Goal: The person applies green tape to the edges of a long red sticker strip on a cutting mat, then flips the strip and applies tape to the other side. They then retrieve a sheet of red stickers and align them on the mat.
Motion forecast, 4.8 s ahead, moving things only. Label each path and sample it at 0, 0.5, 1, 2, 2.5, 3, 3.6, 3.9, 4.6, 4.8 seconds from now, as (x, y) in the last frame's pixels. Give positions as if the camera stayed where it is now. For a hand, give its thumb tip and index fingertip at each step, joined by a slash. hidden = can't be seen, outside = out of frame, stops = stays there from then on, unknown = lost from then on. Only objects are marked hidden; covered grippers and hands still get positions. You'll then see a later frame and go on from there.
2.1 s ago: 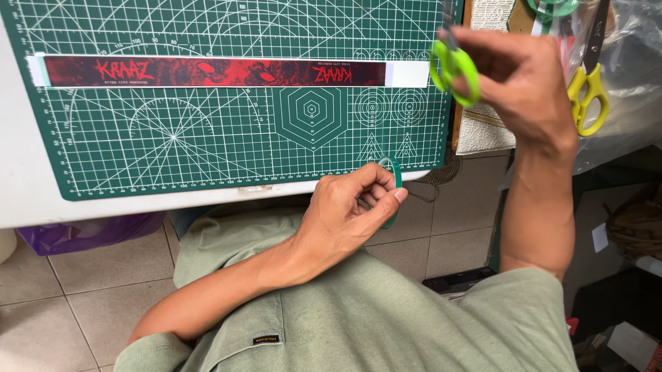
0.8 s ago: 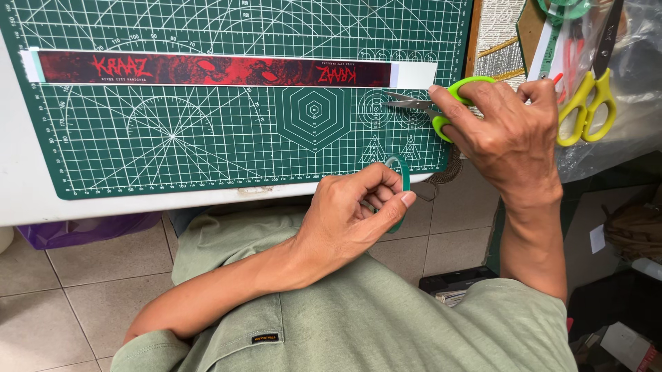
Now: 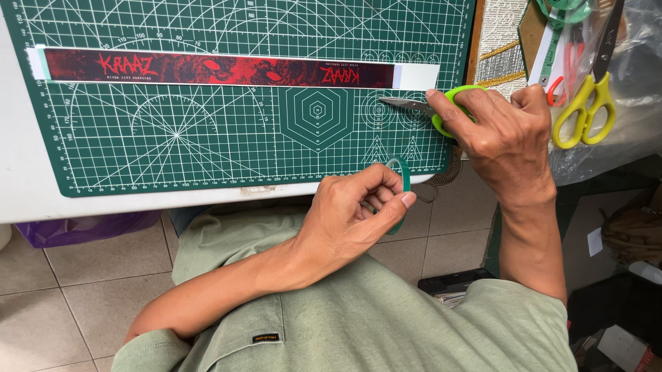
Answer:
green-handled scissors: (432, 110) (436, 59) (332, 8) (354, 1) stops
green tape roll: (399, 190) (361, 238) (271, 216) (275, 215) (278, 187) (287, 176) (293, 172) (291, 175) (290, 174) (285, 172)
left hand: (410, 197)/(403, 201) (371, 278)/(363, 265) (295, 253)/(285, 241) (296, 251)/(288, 239) (286, 196)/(284, 176) (294, 228)/(293, 201) (307, 216)/(278, 209) (311, 230)/(286, 212) (308, 215)/(290, 176) (308, 211)/(279, 163)
right hand: (442, 103)/(432, 91) (441, 71)/(466, 56) (370, 24)/(374, 6) (272, 109)/(273, 110) (263, 40)/(270, 31) (272, 33)/(280, 28) (268, 32)/(280, 27) (267, 33)/(279, 28) (274, 41)/(286, 38) (276, 41)/(286, 38)

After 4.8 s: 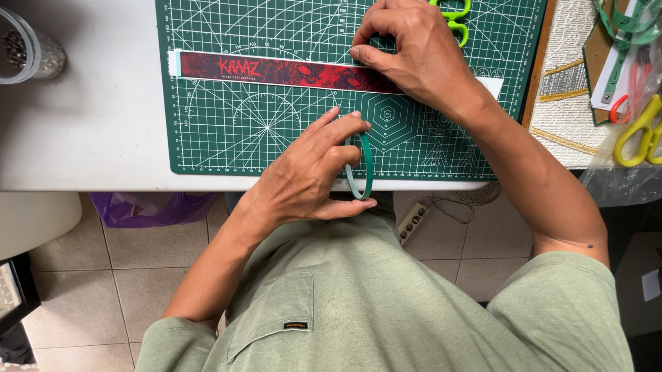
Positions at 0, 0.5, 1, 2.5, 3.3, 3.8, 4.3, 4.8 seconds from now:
left hand: (375, 203)/(357, 155) (377, 195)/(372, 120) (377, 184)/(371, 110) stops

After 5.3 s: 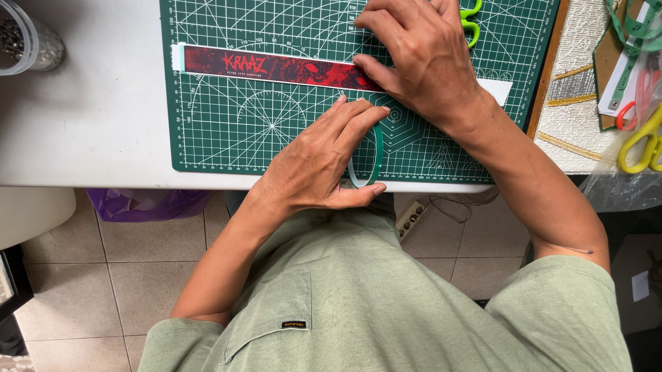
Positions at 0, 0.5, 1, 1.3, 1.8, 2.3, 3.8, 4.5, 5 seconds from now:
green-handled scissors: (469, 20) (469, 20) (469, 20) (469, 20) (469, 20) (469, 20) (440, 101) (403, 105) (400, 105)
green tape roll: (365, 154) (366, 153) (363, 152) (352, 140) (351, 132) (349, 131) (347, 130) stops
left hand: (385, 187)/(380, 109) (385, 185)/(381, 106) (381, 185)/(372, 109) (371, 174)/(351, 101) (376, 171)/(350, 89) (376, 170)/(347, 88) (372, 169)/(345, 85) (372, 175)/(341, 83) (371, 177)/(342, 83)
right hand: (364, 60)/(372, 34) (372, 90)/(366, 75) (378, 108)/(363, 87) (377, 111)/(361, 88) (376, 111)/(359, 90) (373, 109)/(358, 89) (438, 111)/(437, 80) (410, 114)/(402, 86) (410, 103)/(398, 84)

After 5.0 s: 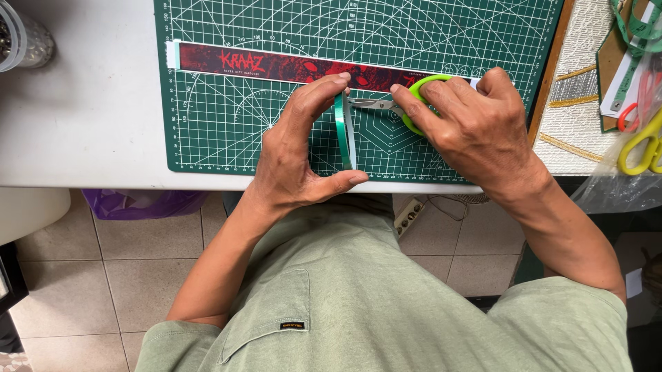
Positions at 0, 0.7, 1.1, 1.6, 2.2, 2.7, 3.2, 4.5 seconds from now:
green-handled scissors: (400, 105) (456, 27) (455, 15) (446, 8) stops
green tape roll: (344, 130) (323, 145) (139, 139) (97, 130) stops
left hand: (371, 179)/(342, 83) (351, 193)/(310, 93) (198, 174)/(132, 97) (179, 144)/(90, 76) (372, 149)/(339, 71) (371, 150)/(341, 74) (367, 147)/(341, 74) (372, 154)/(339, 73)
right hand: (411, 104)/(399, 84) (472, 43)/(487, 33) (468, 27)/(476, 11) (411, 84)/(414, 66) (373, 96)/(360, 64) (379, 113)/(358, 75) (393, 119)/(371, 87) (510, 102)/(520, 76)

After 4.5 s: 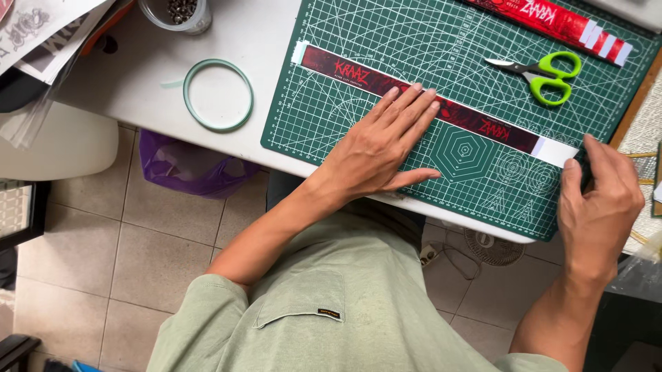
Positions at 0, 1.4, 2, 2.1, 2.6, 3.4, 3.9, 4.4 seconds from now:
long red KRAAZ sticker strip with white back: (432, 104) (427, 102) (428, 102) (428, 103) (439, 106) (466, 98) (493, 93) (475, 58)
left hand: (440, 177)/(431, 101) (325, 92)/(301, 58) (324, 91)/(300, 57) (323, 91)/(301, 57) (326, 89)/(302, 52) (342, 66)/(362, 45) (333, 49)/(340, 35) outside
right hand: (575, 164)/(589, 144) (552, 141)/(550, 140) (552, 140)/(544, 135) (548, 138)/(549, 128) (562, 142)/(570, 110) (636, 126)/(650, 77) (646, 126)/(649, 80) (581, 104)/(590, 105)

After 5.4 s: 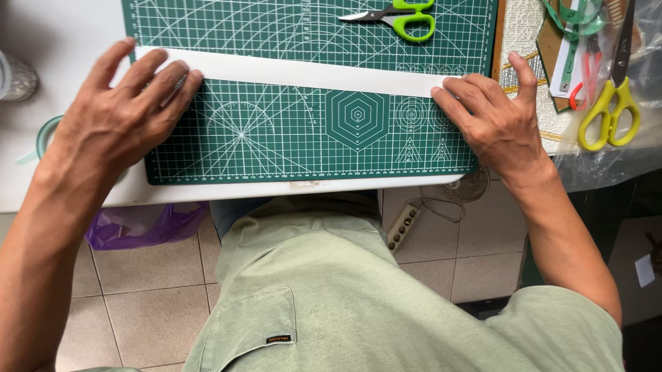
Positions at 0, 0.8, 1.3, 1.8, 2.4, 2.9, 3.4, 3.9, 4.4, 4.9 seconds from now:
left hand: (154, 92)/(192, 77) (427, 152)/(409, 89) (428, 150)/(409, 91) (426, 147)/(409, 91) (427, 147)/(412, 92) (426, 146)/(407, 94) (421, 140)/(409, 90) (419, 135)/(410, 90) stops
right hand: (453, 101)/(440, 94) (436, 79)/(430, 65) (436, 78)/(429, 69) (436, 76)/(432, 69) (437, 75)/(427, 69) (430, 93)/(414, 78) (441, 122)/(427, 108) (422, 103)/(429, 98) (421, 96)/(430, 92) (420, 93)/(428, 85)

